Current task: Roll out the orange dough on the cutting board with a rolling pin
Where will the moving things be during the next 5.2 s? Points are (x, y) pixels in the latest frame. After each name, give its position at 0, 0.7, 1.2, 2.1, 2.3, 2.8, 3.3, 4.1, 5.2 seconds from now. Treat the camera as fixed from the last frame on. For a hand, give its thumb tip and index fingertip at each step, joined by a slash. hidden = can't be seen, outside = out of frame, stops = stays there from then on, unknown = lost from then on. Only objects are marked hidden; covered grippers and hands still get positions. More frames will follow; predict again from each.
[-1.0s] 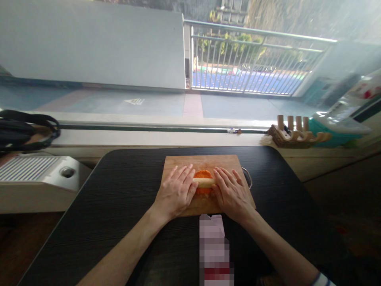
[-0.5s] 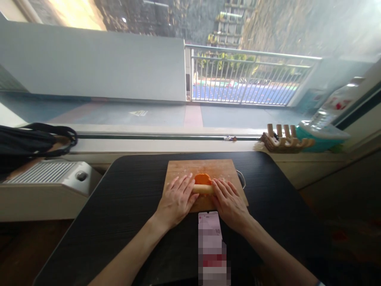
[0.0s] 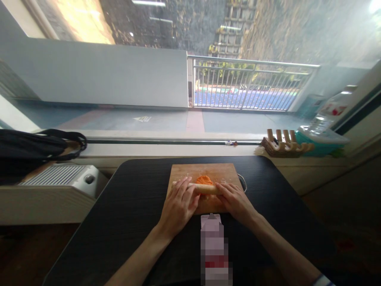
wooden rolling pin: (202, 188) (213, 173) (204, 173) (208, 180) (205, 180) (204, 188) (204, 187) (203, 189) (203, 198)
left hand: (196, 197)/(196, 186) (202, 195)/(202, 181) (200, 196)/(202, 183) (198, 173)/(195, 163) (194, 168)/(193, 165) (195, 186)/(193, 174) (196, 188)/(190, 175) (193, 187)/(191, 177) (192, 202)/(190, 188)
right hand: (218, 194)/(213, 184) (227, 183)/(223, 175) (219, 180)/(214, 173) (223, 189)/(215, 185) (217, 178)/(217, 181) (215, 190)/(212, 179) (212, 184)/(212, 173) (211, 192)/(212, 178) (212, 209)/(212, 189)

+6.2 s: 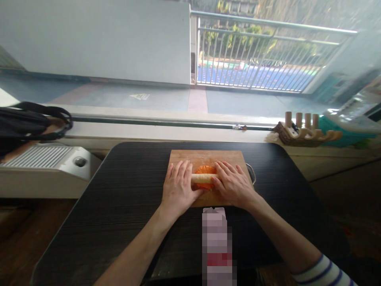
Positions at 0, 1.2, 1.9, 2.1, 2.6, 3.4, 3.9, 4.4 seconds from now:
wooden rolling pin: (203, 179) (203, 172) (204, 167) (204, 165) (206, 168) (205, 175) (204, 163) (208, 150)
left hand: (205, 187)/(194, 164) (206, 187)/(195, 154) (205, 189)/(199, 152) (205, 189)/(199, 152) (207, 196)/(203, 158) (199, 180)/(195, 174) (185, 176)/(179, 166) (204, 185)/(201, 176)
right hand: (213, 178)/(214, 165) (213, 162)/(210, 159) (214, 154)/(212, 145) (212, 151)/(210, 143) (215, 156)/(213, 148) (218, 174)/(218, 166) (222, 165)/(222, 163) (217, 167)/(222, 169)

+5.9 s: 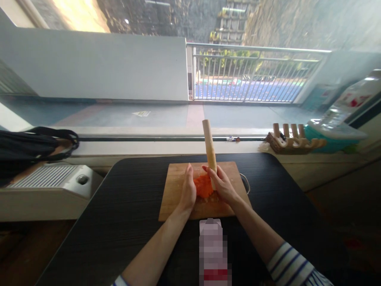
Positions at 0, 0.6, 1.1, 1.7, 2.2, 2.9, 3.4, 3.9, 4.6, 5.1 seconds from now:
wooden rolling pin: (211, 154) (209, 157) (209, 166) (206, 185) (206, 183) (206, 186) (206, 183) (205, 187) (207, 182) (207, 181)
left hand: (188, 169)/(192, 161) (193, 164)/(197, 159) (174, 161)/(177, 153) (196, 177)/(196, 172) (195, 174)/(194, 164) (195, 177)/(194, 168) (195, 172)/(194, 164) (195, 177)/(194, 169) (195, 170)/(194, 162) (195, 167)/(193, 158)
right hand: (208, 169)/(205, 170) (205, 173)/(203, 173) (220, 182)/(223, 182) (213, 177)/(214, 173) (217, 173)/(215, 167) (216, 177)/(215, 172) (217, 173)/(215, 169) (218, 179)/(216, 175) (219, 172)/(215, 168) (219, 170)/(216, 164)

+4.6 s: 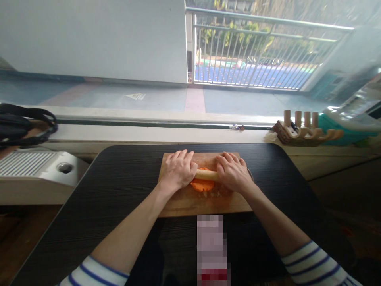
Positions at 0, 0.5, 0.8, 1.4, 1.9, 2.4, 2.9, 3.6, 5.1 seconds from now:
wooden rolling pin: (206, 175) (206, 173) (205, 172) (205, 170) (205, 175) (204, 180) (204, 185) (203, 189) (202, 195)
left hand: (192, 161)/(192, 152) (193, 158)/(191, 147) (193, 156)/(191, 145) (193, 154)/(192, 144) (192, 164)/(192, 153) (192, 171)/(192, 160) (191, 180)/(190, 164) (190, 188)/(190, 170) (190, 203)/(191, 189)
right hand: (220, 164)/(216, 159) (220, 162)/(216, 155) (220, 160)/(217, 153) (219, 157)/(216, 153) (218, 167)/(217, 156) (218, 172)/(217, 162) (218, 181)/(217, 167) (217, 189)/(216, 172) (218, 199)/(213, 188)

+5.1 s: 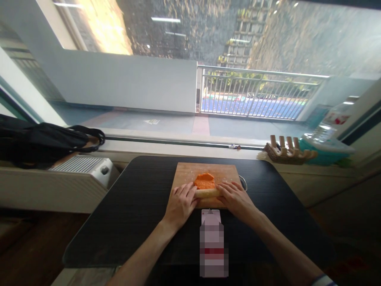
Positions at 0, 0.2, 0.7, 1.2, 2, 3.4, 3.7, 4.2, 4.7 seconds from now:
wooden rolling pin: (207, 193) (207, 187) (204, 170) (205, 175) (206, 178) (207, 181) (208, 183) (208, 188) (206, 187)
left hand: (197, 198)/(198, 188) (197, 193)/(196, 180) (208, 194)/(198, 187) (188, 186)/(191, 180) (198, 168)/(194, 161) (200, 174)/(198, 167) (201, 180)/(197, 170) (203, 191)/(199, 177) (203, 192)/(199, 185)
right hand: (218, 197)/(214, 189) (221, 191)/(217, 183) (213, 176)/(211, 174) (215, 181)/(215, 182) (211, 170)/(211, 164) (215, 173)/(213, 168) (216, 178)/(214, 171) (218, 188)/(215, 179) (216, 188)/(214, 183)

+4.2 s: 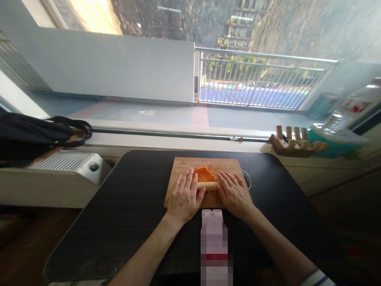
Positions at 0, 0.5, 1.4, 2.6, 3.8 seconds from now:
wooden rolling pin: (208, 186) (206, 185) (200, 179) (198, 174) (196, 170)
left hand: (203, 190)/(198, 174) (203, 191)/(198, 182) (202, 180)/(190, 166) (187, 162)/(182, 158) (186, 152)/(181, 152)
right hand: (219, 186)/(216, 175) (217, 186)/(215, 181) (205, 160)/(204, 156) (204, 153)/(204, 154) (205, 151)/(205, 152)

